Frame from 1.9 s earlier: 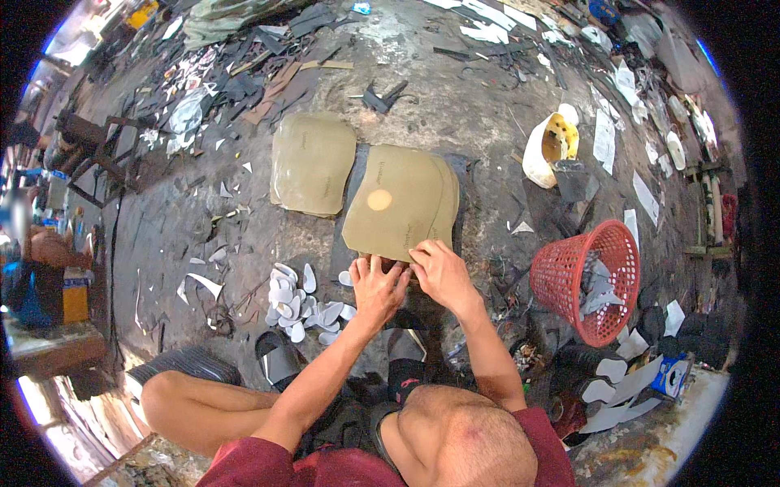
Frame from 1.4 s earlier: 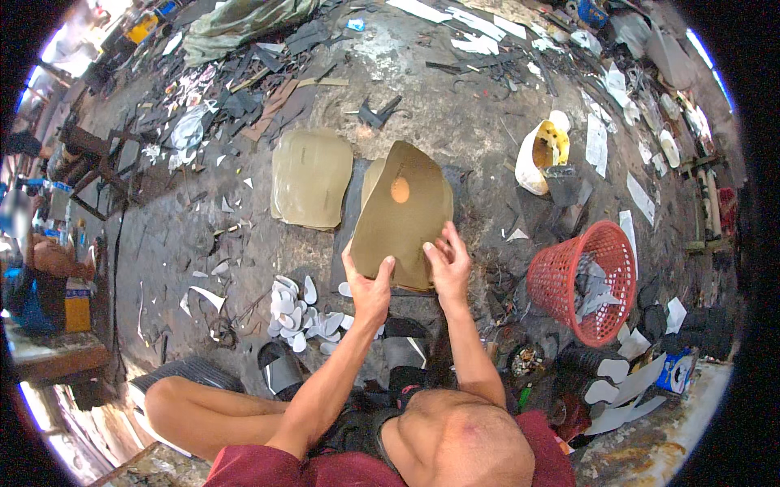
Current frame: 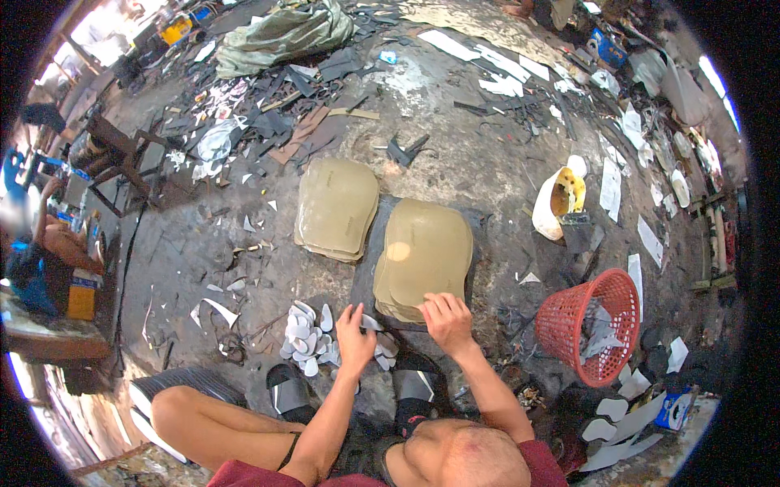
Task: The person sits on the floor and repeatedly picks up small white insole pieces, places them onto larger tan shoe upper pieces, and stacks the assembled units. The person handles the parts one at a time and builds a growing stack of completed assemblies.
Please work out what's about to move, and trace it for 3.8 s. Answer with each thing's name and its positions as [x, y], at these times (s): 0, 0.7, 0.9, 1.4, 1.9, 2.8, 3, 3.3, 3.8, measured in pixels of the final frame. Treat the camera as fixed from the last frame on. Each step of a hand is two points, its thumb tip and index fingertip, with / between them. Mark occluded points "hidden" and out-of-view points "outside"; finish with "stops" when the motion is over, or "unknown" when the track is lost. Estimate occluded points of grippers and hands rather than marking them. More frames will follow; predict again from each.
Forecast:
tan shoe upper sheet: [427, 256] [519, 175] [427, 260] [441, 232] [420, 243] stops
small white insole piece: [370, 323] [363, 314] [366, 308] [418, 283] [417, 285] [417, 289] [419, 287] [416, 293] [417, 298]
left hand: [369, 329]/[362, 309] [365, 322]/[360, 322] [365, 321]/[363, 310] [419, 300]/[417, 291] [415, 307]/[415, 293] [413, 307]/[419, 293] [411, 308]/[418, 292] [411, 311]/[416, 297] [419, 323]/[418, 307]
right hand: [420, 306]/[425, 300] [507, 230]/[508, 233] [414, 310]/[421, 309] [470, 279]/[471, 269] [446, 283]/[449, 277] [441, 290]/[443, 286] [443, 289]/[444, 284] [432, 297]/[433, 293] [428, 287]/[432, 286]

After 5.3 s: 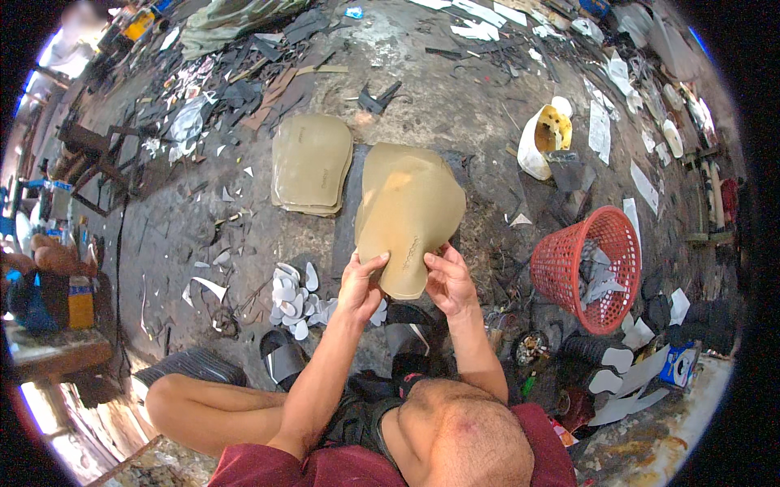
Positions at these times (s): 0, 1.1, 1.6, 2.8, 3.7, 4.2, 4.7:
tan shoe upper sheet: [409, 223] [311, 160] [311, 160] [311, 160] [311, 160] [311, 160] hidden
tan shoe upper sheet: hidden [407, 203] [395, 199] [396, 189] [406, 197] [408, 215] [309, 158]
left hand: [387, 256]/[374, 238] [371, 257]/[363, 255] [400, 261]/[398, 249] [408, 256]/[403, 244] [390, 242]/[367, 223] [385, 251]/[371, 230] [304, 189]/[279, 179]
right hand: [426, 257]/[423, 227] [432, 259]/[434, 245] [406, 258]/[409, 242] [415, 236]/[417, 230] [436, 230]/[441, 216] [425, 247]/[423, 224] [410, 254]/[417, 223]

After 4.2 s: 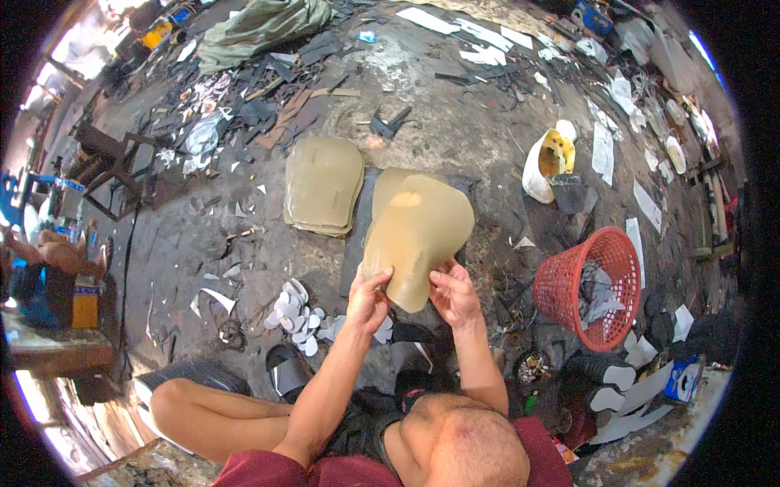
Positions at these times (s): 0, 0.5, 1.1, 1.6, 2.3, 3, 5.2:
tan shoe upper sheet: [416, 237] [321, 179] stops
tan shoe upper sheet: hidden [410, 224] [410, 224] [409, 226] [414, 227] [425, 289] [426, 227]
left hand: [393, 271]/[380, 251] [316, 210]/[291, 198] [390, 328]/[376, 310] [385, 325]/[379, 307] [385, 325]/[376, 309] [376, 326]/[371, 322] [398, 278]/[401, 269]
right hand: [432, 268]/[430, 246] [416, 275]/[424, 245] [426, 191]/[435, 178] [432, 184]/[436, 173] [393, 184]/[391, 168] [451, 336]/[448, 330] [423, 273]/[421, 260]

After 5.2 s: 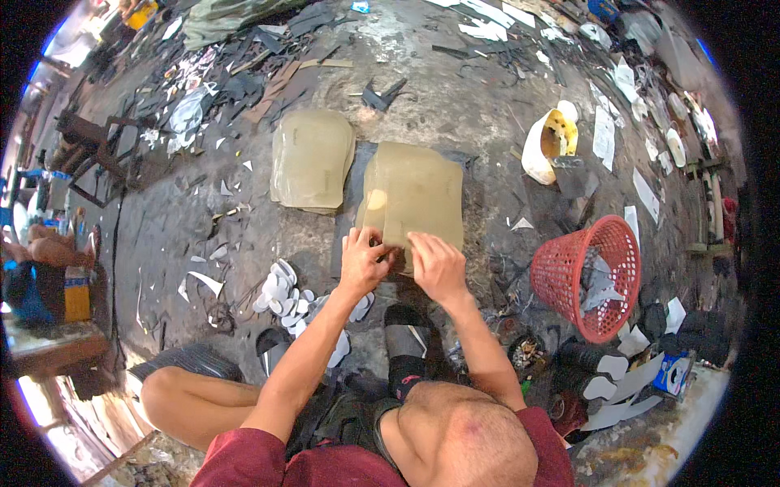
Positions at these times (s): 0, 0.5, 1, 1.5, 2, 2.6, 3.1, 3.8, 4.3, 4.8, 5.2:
tan shoe upper sheet: [422, 201] [420, 191] [420, 199] [436, 200] [422, 233] [413, 211] [457, 161] [424, 194] [425, 194] [423, 206] [418, 226]
small white insole piece: hidden hidden hidden hidden [347, 289] [352, 286] [400, 225] hidden hidden hidden hidden
left hand: [391, 254]/[394, 244] [399, 260]/[397, 247] [401, 261]/[394, 239] [399, 238]/[401, 225] [352, 273]/[349, 265] [358, 291]/[356, 282] [405, 241]/[397, 233] [392, 252]/[390, 243] [402, 264]/[395, 250] [403, 244]/[392, 219] [394, 239]/[403, 227]
right hand: [418, 249]/[415, 235] [414, 238]/[414, 228] [421, 250]/[426, 230] [450, 230]/[500, 197] [448, 227]/[458, 207] [388, 283]/[388, 269] [449, 236]/[445, 213] [411, 248]/[408, 232] [411, 251]/[414, 244] [444, 233]/[464, 207] [433, 240]/[473, 202]

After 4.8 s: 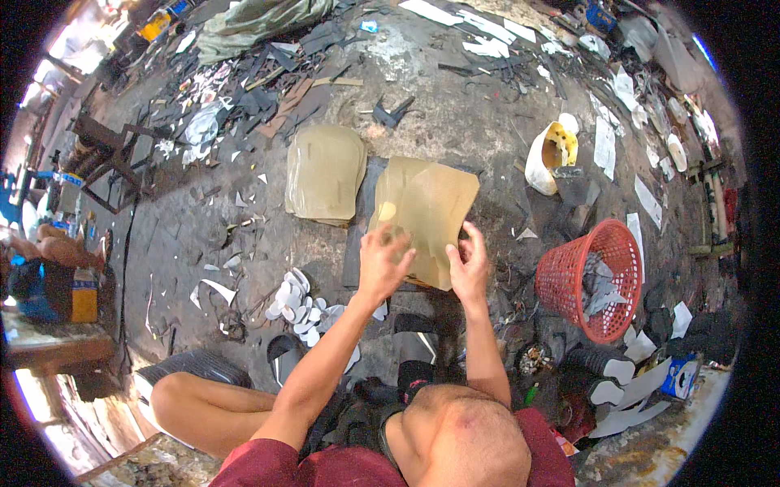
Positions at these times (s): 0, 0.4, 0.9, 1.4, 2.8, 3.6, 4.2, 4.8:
tan shoe upper sheet: [431, 222] [426, 240] [335, 180] [319, 172] stops
tan shoe upper sheet: hidden hidden [417, 218] [418, 212] [420, 218] [420, 218] [429, 201] [397, 206]
small white insole piece: hidden hidden hidden hidden [382, 276] [392, 285] [402, 256] hidden
left hand: [413, 258]/[402, 234] [404, 252]/[413, 241] [330, 208]/[312, 191] [308, 216]/[297, 214] [375, 292]/[370, 283] [391, 305]/[389, 298] [395, 266]/[391, 261] [403, 267]/[403, 251]
right hand: [452, 248]/[471, 222] [441, 253]/[479, 217] [441, 235]/[463, 212] [403, 276]/[408, 264] [390, 278]/[392, 257] [400, 277]/[401, 262] [464, 226]/[463, 224] [425, 255]/[423, 244]

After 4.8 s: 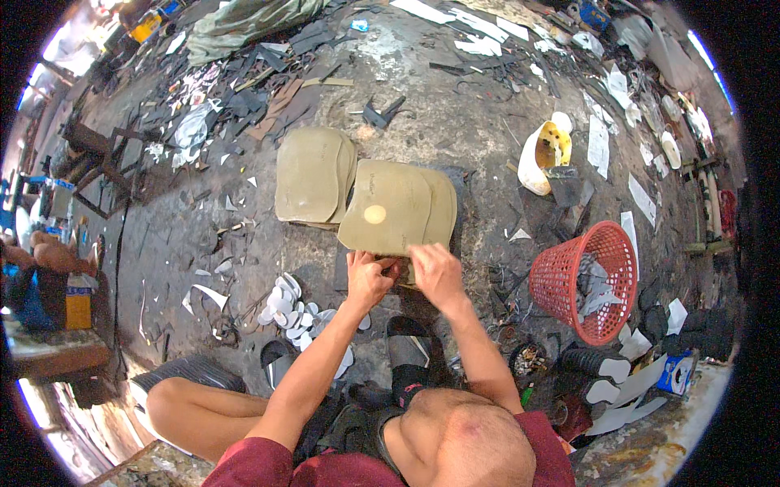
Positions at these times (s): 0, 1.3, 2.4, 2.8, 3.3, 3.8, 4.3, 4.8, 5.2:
tan shoe upper sheet: [388, 209] [390, 212] [309, 175] stops
tan shoe upper sheet: hidden hidden [419, 231] [413, 226] [413, 226] [413, 226] [405, 183] [404, 200] [399, 210]
small white insole piece: hidden hidden [359, 315] [365, 298] [349, 295] [376, 278] [404, 250] [404, 249] hidden
left hand: [395, 271]/[395, 254] [385, 256]/[360, 231] [356, 318]/[345, 302] [367, 312]/[360, 290] [357, 295]/[343, 268] [381, 294]/[368, 279] [404, 270]/[401, 258] [398, 274]/[402, 260] [397, 277]/[399, 263]
right hand: [417, 258]/[415, 247] [419, 245]/[425, 227] [452, 247]/[474, 225] [372, 308]/[374, 284] [396, 299]/[386, 284] [430, 288]/[430, 268] [425, 248]/[427, 236] [428, 242]/[429, 235] [414, 264]/[414, 254]

